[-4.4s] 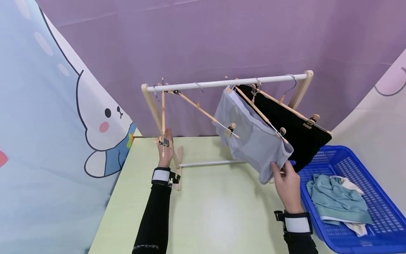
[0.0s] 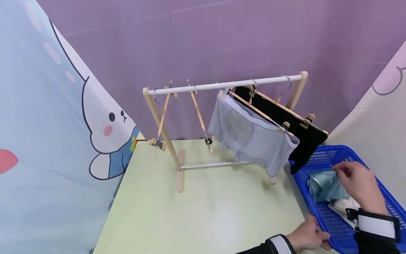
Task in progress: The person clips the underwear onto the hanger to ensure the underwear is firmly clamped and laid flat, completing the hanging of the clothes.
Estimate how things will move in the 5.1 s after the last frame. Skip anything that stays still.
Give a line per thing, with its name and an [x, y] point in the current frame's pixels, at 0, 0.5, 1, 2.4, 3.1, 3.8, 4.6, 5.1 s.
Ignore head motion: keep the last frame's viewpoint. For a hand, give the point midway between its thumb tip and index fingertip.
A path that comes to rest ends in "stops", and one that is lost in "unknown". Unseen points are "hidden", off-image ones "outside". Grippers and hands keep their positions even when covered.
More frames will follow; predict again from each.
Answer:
teal underwear: [327, 186] [323, 171] [287, 174] [247, 186] [233, 181] [232, 174] [225, 184] [224, 207]
right hand: [335, 172] [348, 150] [305, 154] [248, 174] [241, 166] [251, 163] [270, 174] [252, 174]

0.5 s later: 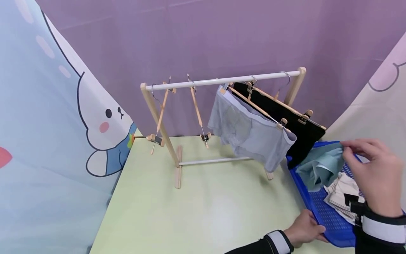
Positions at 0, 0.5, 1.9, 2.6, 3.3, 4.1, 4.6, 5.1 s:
teal underwear: [320, 167] [285, 170] [245, 182] [231, 177] [231, 170] [224, 180] [222, 203] [219, 202]
right hand: [345, 146] [303, 149] [247, 170] [239, 163] [249, 160] [268, 170] [250, 170] [235, 184]

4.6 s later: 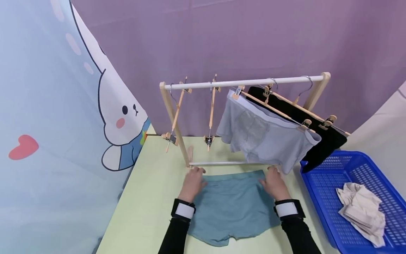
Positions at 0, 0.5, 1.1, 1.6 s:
teal underwear: [232, 206] [229, 205] [222, 206] [222, 206]
left hand: [203, 178] [209, 193] [172, 144] [178, 126]
right hand: [262, 174] [246, 188] stops

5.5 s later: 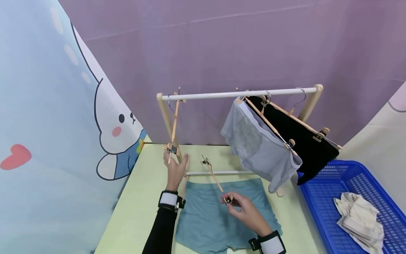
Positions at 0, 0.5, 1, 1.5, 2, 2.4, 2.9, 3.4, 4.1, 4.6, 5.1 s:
teal underwear: [222, 215] [222, 215] [225, 215] [229, 227] [237, 224] [237, 224] [237, 224] [237, 224] [237, 224] [237, 224] [242, 222]
wooden clip hanger: [216, 181] [219, 187] [223, 185] [226, 184] [224, 194] [227, 188] [225, 189] [221, 188] [216, 188] [214, 189] [213, 191]
left hand: [177, 149] [188, 182] [214, 208] [217, 223] [220, 205] [214, 184] [206, 183] [239, 180] [251, 183] [250, 181] [251, 180]
right hand: [221, 201] [225, 206] [234, 198] [247, 192] [247, 193] [252, 189] [250, 190] [249, 181] [253, 184] [256, 192] [254, 193]

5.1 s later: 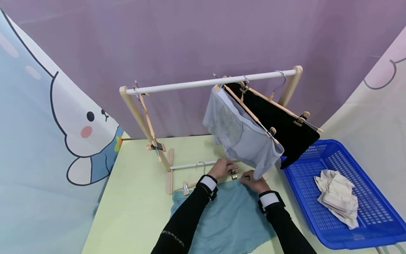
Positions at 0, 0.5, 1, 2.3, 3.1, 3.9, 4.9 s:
teal underwear: [226, 217] [225, 216] [226, 216] [219, 217] [217, 217] [218, 221] [219, 220]
wooden clip hanger: [200, 183] [199, 182] [213, 180] [218, 180] [215, 181] [218, 185] [215, 185]
left hand: [235, 169] [237, 171] [230, 167] [185, 191] [186, 192] [185, 192] [184, 187]
right hand: [239, 182] [237, 176] [239, 175] [189, 179] [184, 187] [185, 182] [196, 176]

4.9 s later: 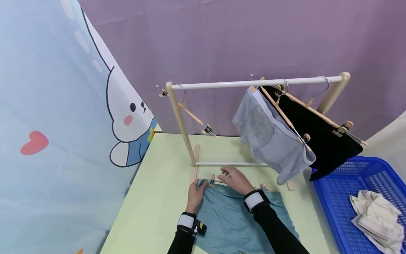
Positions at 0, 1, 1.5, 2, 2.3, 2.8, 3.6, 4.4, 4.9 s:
teal underwear: [237, 220] [237, 218] [236, 217] [239, 216] [238, 215] [243, 200] [256, 156] [255, 146] [252, 144]
wooden clip hanger: [236, 186] [236, 185] [238, 185] [241, 185] [239, 183] [249, 171] [255, 131] [252, 118] [254, 112]
left hand: [206, 183] [199, 176] [182, 141] [191, 135] [190, 136] stops
right hand: [219, 174] [263, 195] [266, 196] [269, 195] [268, 194] [279, 192] [296, 172] [282, 150] [278, 159]

